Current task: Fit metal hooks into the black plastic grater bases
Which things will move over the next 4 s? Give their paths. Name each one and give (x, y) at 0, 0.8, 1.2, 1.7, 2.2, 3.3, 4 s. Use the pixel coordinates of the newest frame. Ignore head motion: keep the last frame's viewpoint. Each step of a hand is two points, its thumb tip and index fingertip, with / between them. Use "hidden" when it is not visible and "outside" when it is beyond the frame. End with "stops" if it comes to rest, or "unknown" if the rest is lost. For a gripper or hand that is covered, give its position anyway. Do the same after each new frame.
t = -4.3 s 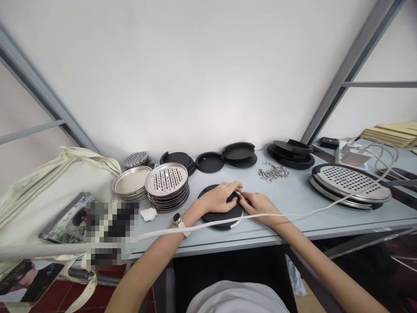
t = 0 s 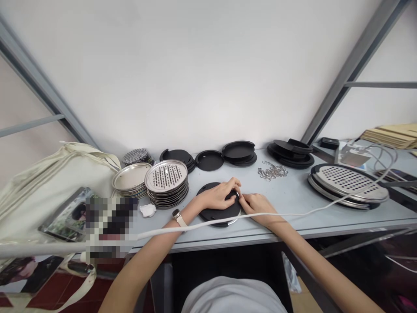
right hand: (239, 196)/(244, 208) (240, 195)/(241, 203) (240, 195)/(241, 201) (240, 196)/(237, 197) stops

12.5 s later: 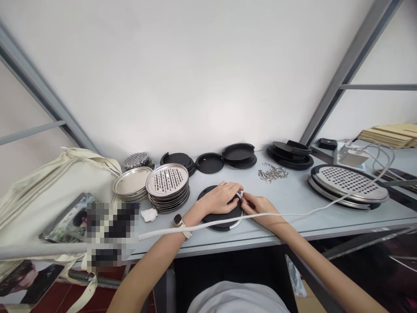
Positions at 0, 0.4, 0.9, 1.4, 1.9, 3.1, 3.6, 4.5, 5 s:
right hand: (242, 201)/(244, 207) (243, 202)/(245, 206) (242, 201)/(243, 205) (242, 200)/(242, 204) (241, 200)/(242, 205) (242, 200)/(243, 201) (242, 199)/(239, 199) (242, 201)/(242, 205) (242, 200)/(238, 198)

